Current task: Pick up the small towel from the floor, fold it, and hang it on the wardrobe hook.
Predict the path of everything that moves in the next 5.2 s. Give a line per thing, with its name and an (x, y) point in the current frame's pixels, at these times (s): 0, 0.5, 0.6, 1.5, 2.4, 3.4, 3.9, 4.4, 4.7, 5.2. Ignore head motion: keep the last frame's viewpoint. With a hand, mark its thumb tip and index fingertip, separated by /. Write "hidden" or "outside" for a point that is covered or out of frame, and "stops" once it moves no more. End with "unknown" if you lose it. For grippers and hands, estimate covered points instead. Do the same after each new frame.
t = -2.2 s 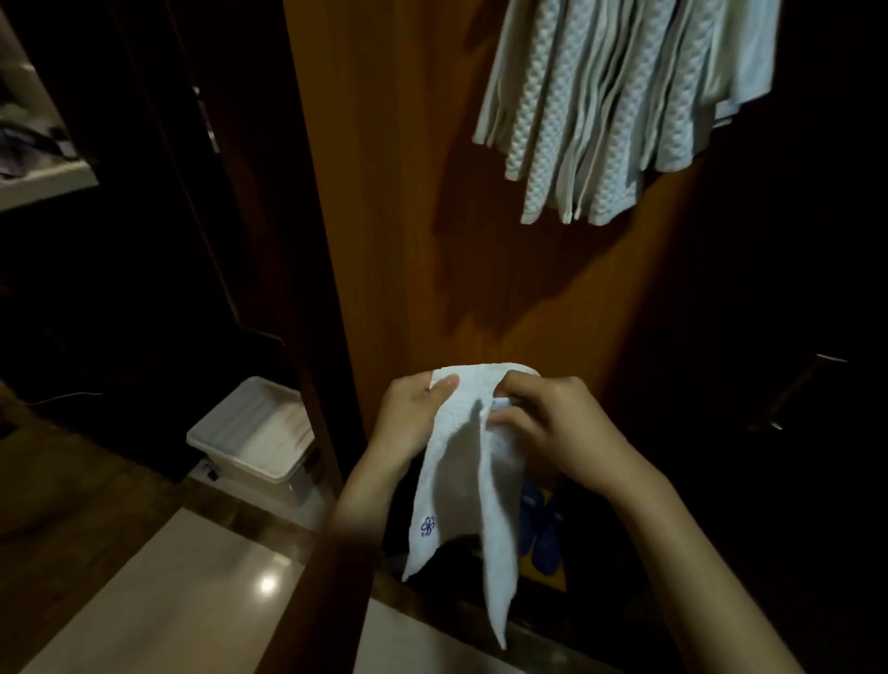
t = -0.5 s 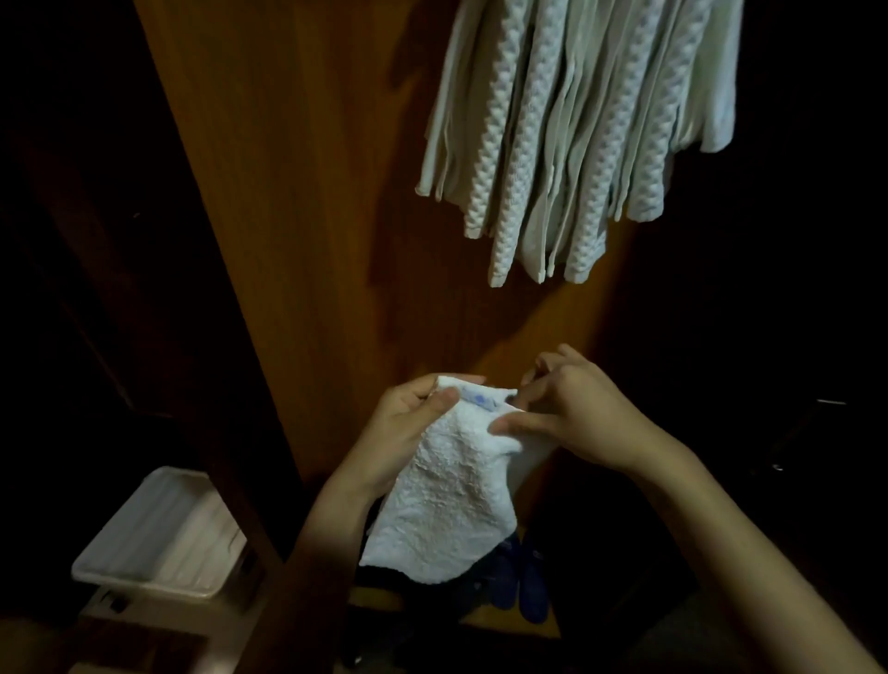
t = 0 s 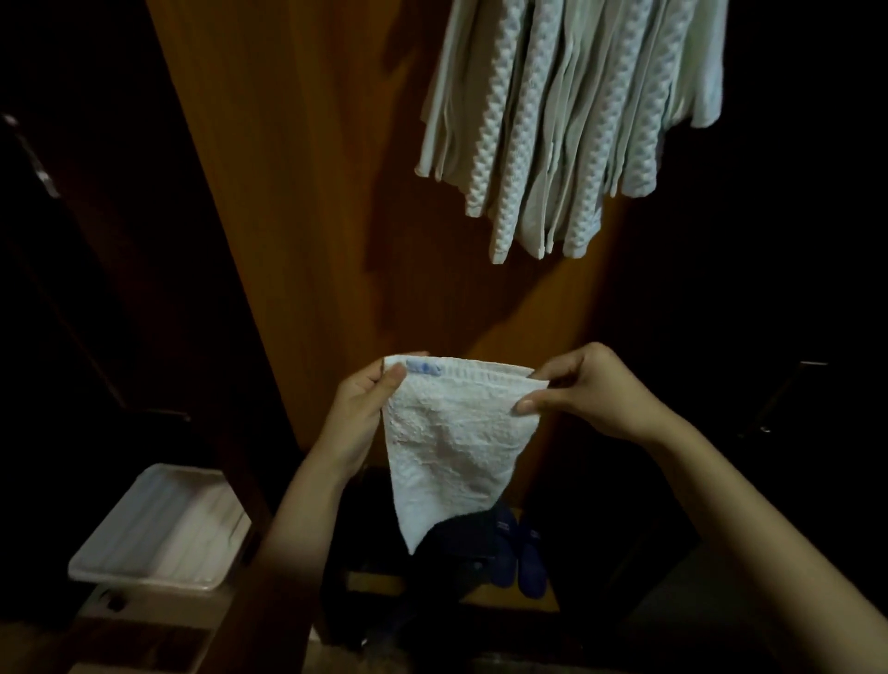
small white towel: (455, 438) (455, 465) (452, 469) (462, 491) (489, 480) (483, 410) (465, 404) (447, 364) (476, 310) (523, 158)
left hand: (407, 363)/(430, 359) (430, 383)/(449, 390) (430, 382)/(449, 388) (453, 398)/(467, 386) (497, 383)/(513, 378) (463, 324)/(462, 337) (461, 356)/(434, 358) (418, 325)/(393, 340) (450, 295)/(436, 297) (463, 200)/(434, 169)
right hand: (513, 413)/(515, 400) (533, 403)/(547, 386) (528, 412)/(536, 390) (470, 420)/(488, 414) (497, 369)/(513, 376) (482, 447)/(484, 428) (485, 460)/(482, 427) (506, 396)/(500, 393) (570, 309)/(562, 304) (673, 101)/(635, 118)

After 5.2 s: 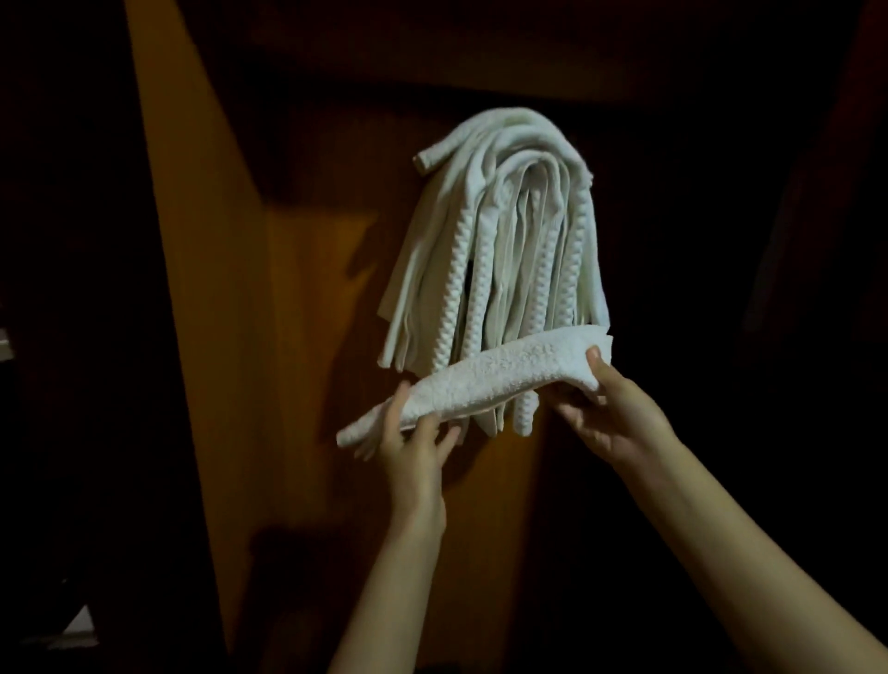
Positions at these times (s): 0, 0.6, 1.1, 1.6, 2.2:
small white towel: (479, 381) (536, 155) (525, 88) (522, 129) (525, 118)
left hand: (434, 417)/(406, 387) (461, 179)/(444, 118) (451, 123)/(443, 61) (460, 193)/(461, 145) (480, 133)/(464, 118)
right hand: (582, 347)/(556, 350) (670, 155)/(656, 162) (635, 88)/(631, 96) (596, 186)/(612, 183) (563, 173)/(572, 105)

